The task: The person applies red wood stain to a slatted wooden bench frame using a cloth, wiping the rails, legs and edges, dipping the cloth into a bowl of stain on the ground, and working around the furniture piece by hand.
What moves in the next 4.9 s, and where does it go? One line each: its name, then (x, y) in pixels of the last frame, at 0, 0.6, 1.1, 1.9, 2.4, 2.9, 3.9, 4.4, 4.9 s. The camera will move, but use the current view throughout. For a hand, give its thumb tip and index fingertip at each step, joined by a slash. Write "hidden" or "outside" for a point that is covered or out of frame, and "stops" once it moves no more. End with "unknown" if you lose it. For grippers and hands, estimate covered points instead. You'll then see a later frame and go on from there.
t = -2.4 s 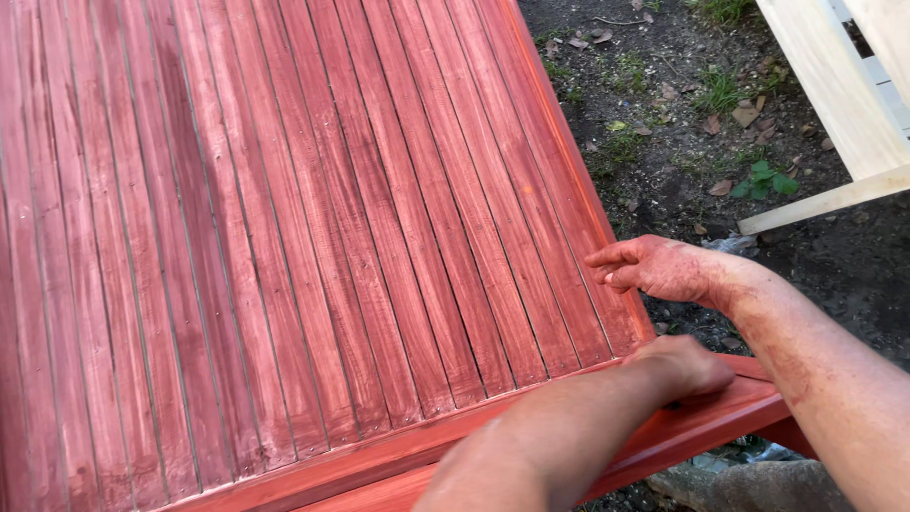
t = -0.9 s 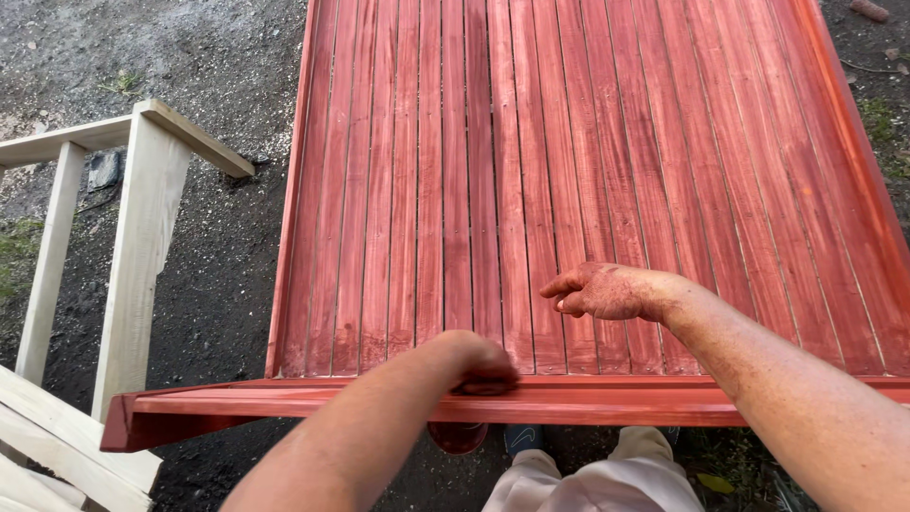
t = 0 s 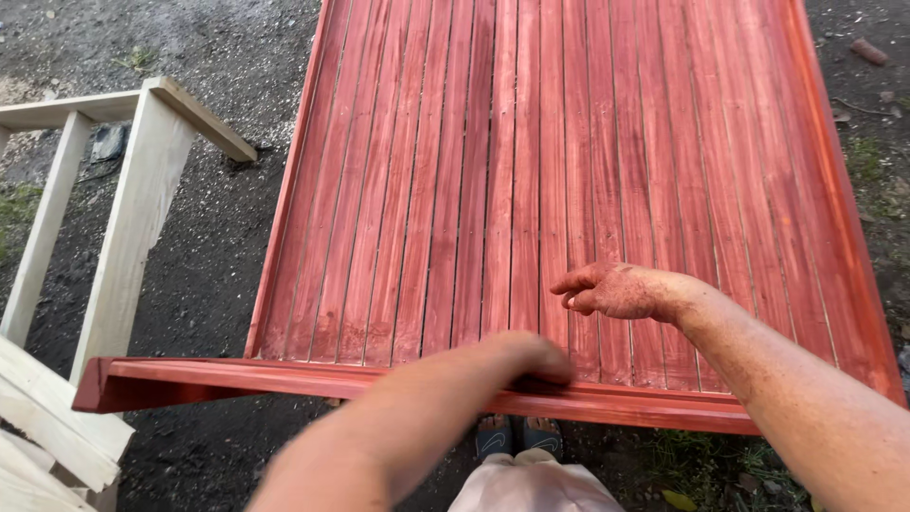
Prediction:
red-stained cloth rag: (537, 381) (529, 370) (309, 345) (169, 331) (254, 328) (510, 356) (529, 338) (276, 304) (229, 313)
left hand: (561, 383)/(553, 390) (556, 381)/(534, 376) (325, 348)/(320, 353) (236, 334)/(237, 324) (321, 335)/(321, 329) (532, 345)/(514, 349) (575, 398)/(592, 366) (281, 334)/(291, 323) (231, 318)/(240, 315)
right hand: (573, 307)/(556, 290) (508, 305)/(501, 286) (375, 324)/(378, 303) (346, 310)/(353, 292) (456, 310)/(461, 294) (602, 304)/(592, 287) (520, 295)/(510, 279) (440, 279)/(439, 274) (490, 285)/(489, 278)

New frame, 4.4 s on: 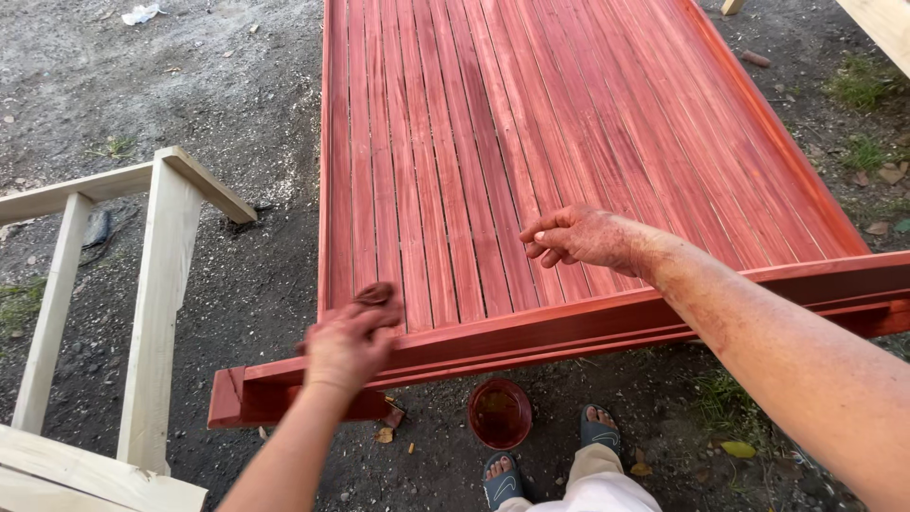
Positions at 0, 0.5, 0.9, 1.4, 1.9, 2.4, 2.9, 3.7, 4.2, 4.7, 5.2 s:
red-stained cloth rag: (368, 306) (310, 333) (450, 297) (694, 254) (840, 246) outside (859, 288) (787, 323) (477, 381) (537, 374) (598, 366)
left hand: (381, 332)/(382, 324) (315, 336)/(317, 337) (466, 316)/(458, 312) (734, 293)/(711, 280) (885, 297)/(862, 273) outside outside (828, 347)/(819, 356) (495, 403)/(494, 405) (407, 398)/(380, 400) (632, 383)/(613, 388)
right hand: (540, 235)/(528, 239) (579, 233)/(567, 237) (644, 217)/(628, 223) (731, 201)/(706, 208) (804, 192)/(775, 199) (851, 175)/(821, 181) (904, 171)/(870, 181) (796, 181)/(774, 194) (671, 203)/(657, 216) (667, 215)/(655, 228) (706, 201)/(693, 214)

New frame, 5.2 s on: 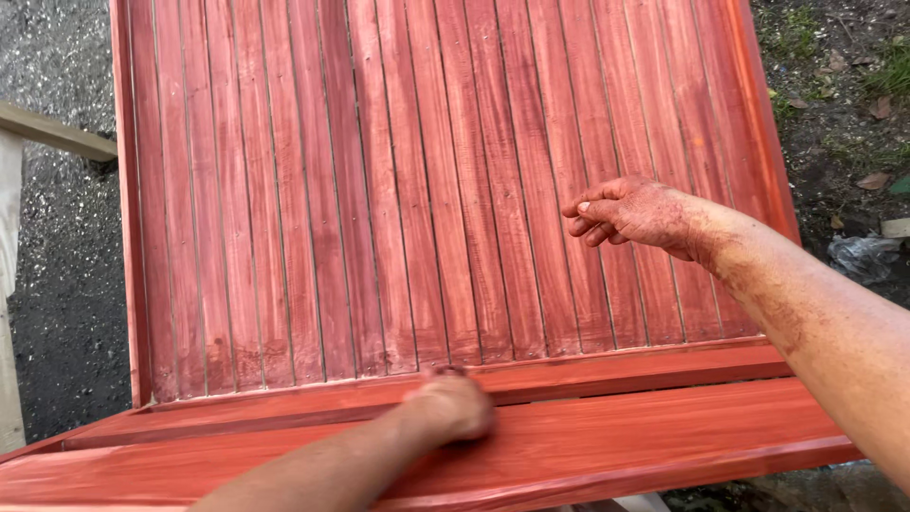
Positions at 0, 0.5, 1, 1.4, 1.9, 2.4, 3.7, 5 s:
red-stained cloth rag: (452, 378) (743, 357) (858, 347) (607, 390) (294, 401) outside (684, 408) (798, 374)
left hand: (479, 406)/(469, 399) (838, 403)/(805, 394) outside (631, 445)/(636, 427) (305, 428)/(327, 414) (77, 433)/(59, 422) (716, 403)/(693, 416) (831, 379)/(805, 370)
right hand: (579, 206)/(570, 216) (697, 207)/(674, 215) (714, 197)/(691, 204) (583, 206)/(575, 210) (414, 230)/(421, 232) (408, 250)/(417, 250) (680, 231)/(665, 231) (791, 257)/(769, 256)

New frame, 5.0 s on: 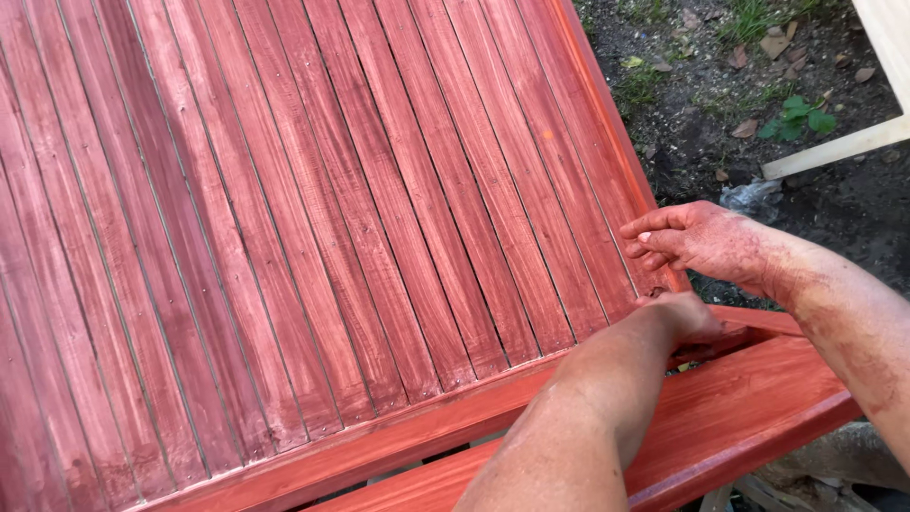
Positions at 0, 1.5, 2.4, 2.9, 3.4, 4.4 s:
red-stained cloth rag: (694, 338) (398, 415) outside outside (413, 436) hidden
left hand: (721, 339)/(701, 332) (398, 449)/(432, 416) outside outside (448, 431)/(438, 433) outside
right hand: (640, 236)/(627, 236) (389, 274)/(398, 263) (315, 300)/(333, 288) (335, 299)/(350, 284) (442, 278)/(448, 267) (780, 182)/(739, 164)

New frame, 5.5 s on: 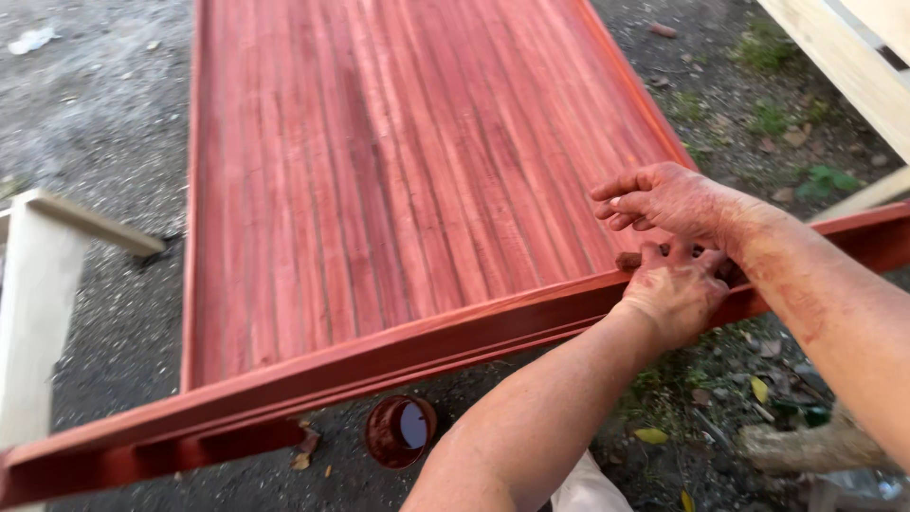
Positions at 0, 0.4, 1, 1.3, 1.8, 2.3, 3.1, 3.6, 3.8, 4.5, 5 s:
red-stained cloth rag: (688, 262) (533, 280) (312, 334) (238, 360) (122, 408) (121, 431) (264, 389) (437, 343) (522, 325) (797, 249) (811, 238)
left hand: (703, 305)/(714, 290) (515, 335)/(532, 322) (298, 395)/(315, 367) (228, 420)/(244, 390) (156, 443)/(150, 423) (92, 438)/(76, 446) (248, 429)/(253, 427) (430, 355)/(430, 361) (503, 319)/(498, 335) (751, 260)/(757, 259) (780, 239)/(799, 217)
right hand: (616, 204)/(599, 199) (456, 229)/(443, 225) (292, 280)/(295, 271) (269, 283)/(277, 273) (289, 274)/(293, 269) (304, 288)/(310, 280) (372, 283)/(369, 274) (552, 224)/(530, 224) (628, 209)/(604, 207) (813, 183)/(778, 180) (776, 195)/(743, 193)

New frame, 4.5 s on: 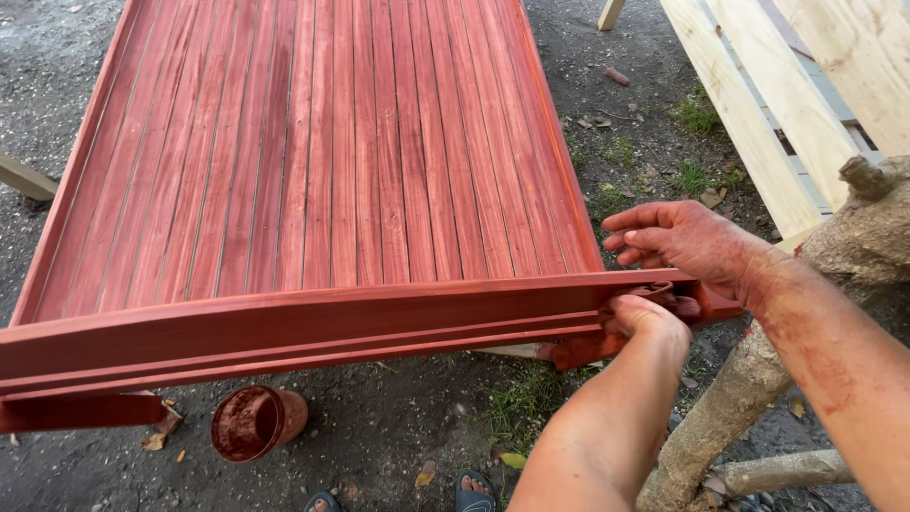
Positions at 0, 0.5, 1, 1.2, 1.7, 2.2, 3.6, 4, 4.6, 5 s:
red-stained cloth rag: (651, 302) (660, 293) (522, 283) (427, 286) (165, 318) outside outside outside (168, 433) (222, 415)
left hand: (609, 304)/(621, 305) (633, 288)/(655, 271) (496, 277)/(514, 254) (402, 276)/(417, 259) (112, 311)/(143, 290) outside outside outside (143, 410)/(169, 405) (206, 406)/(205, 404)
right hand: (629, 238)/(607, 230) (599, 244)/(578, 236) (401, 222)/(391, 219) (285, 230)/(281, 226) (61, 260)/(76, 255) (71, 266)/(90, 261) outside outside (117, 422)/(140, 403) (200, 417)/(219, 399)

